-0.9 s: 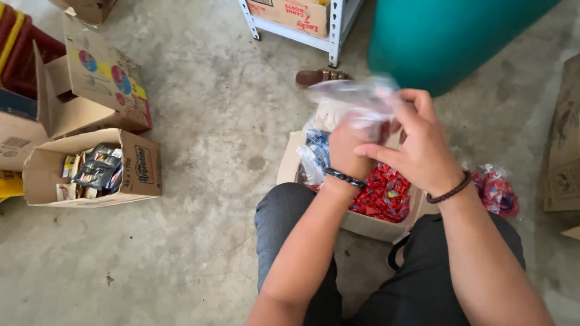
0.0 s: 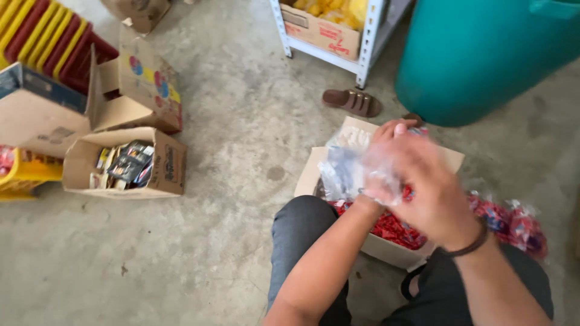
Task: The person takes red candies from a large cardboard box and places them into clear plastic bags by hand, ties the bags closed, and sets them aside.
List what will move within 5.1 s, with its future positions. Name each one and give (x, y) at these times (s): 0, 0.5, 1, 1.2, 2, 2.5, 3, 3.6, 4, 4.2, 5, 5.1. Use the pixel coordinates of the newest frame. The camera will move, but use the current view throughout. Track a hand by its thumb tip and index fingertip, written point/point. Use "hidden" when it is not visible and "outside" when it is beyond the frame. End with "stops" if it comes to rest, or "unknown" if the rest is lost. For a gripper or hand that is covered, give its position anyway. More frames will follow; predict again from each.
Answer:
clear plastic bag of red candies: (403, 156) (418, 159) (410, 145) (414, 145) (399, 119) (383, 124) (399, 145) (402, 144) (384, 152) (391, 180) (393, 241) (366, 207)
left hand: (412, 135)/(414, 126) (440, 153)/(443, 133) (405, 116)/(413, 119) (402, 114)/(416, 121) (343, 100)/(375, 82) (369, 110)/(375, 92) (404, 123)/(389, 103) (389, 140)/(382, 132) (388, 140)/(385, 137) (406, 160)/(403, 149) (396, 183)/(398, 177) (396, 180)/(399, 171)
right hand: (382, 187)/(381, 158) (392, 171)/(393, 157) (413, 199)/(431, 165) (410, 185)/(444, 122) (416, 134)/(410, 115) (393, 141)/(434, 84) (393, 174)/(386, 157) (370, 183)/(357, 159) (416, 168)/(419, 169) (434, 156)/(429, 165) (412, 182)/(405, 176) (414, 180)/(413, 168)

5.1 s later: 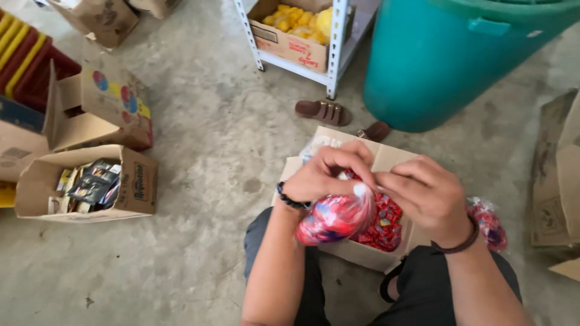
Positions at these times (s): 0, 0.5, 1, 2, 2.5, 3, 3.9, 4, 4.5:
clear plastic bag of red candies: (337, 218) (376, 171) (376, 167) (374, 160) (378, 157) (381, 175) (359, 157) (371, 150) (394, 124)
left hand: (364, 190)/(367, 182) (381, 151)/(387, 143) (372, 139)/(377, 134) (374, 148)/(375, 144) (389, 146)/(382, 145) (389, 151)/(387, 141) (327, 119)/(333, 107) (338, 121)/(334, 104) (388, 164)/(383, 141)
right hand: (381, 190)/(379, 178) (393, 153)/(397, 147) (384, 149)/(381, 141) (385, 145)/(402, 137) (395, 142)/(416, 132) (401, 137)/(419, 141) (365, 189)/(370, 149) (378, 178)/(375, 147) (405, 160)/(403, 144)

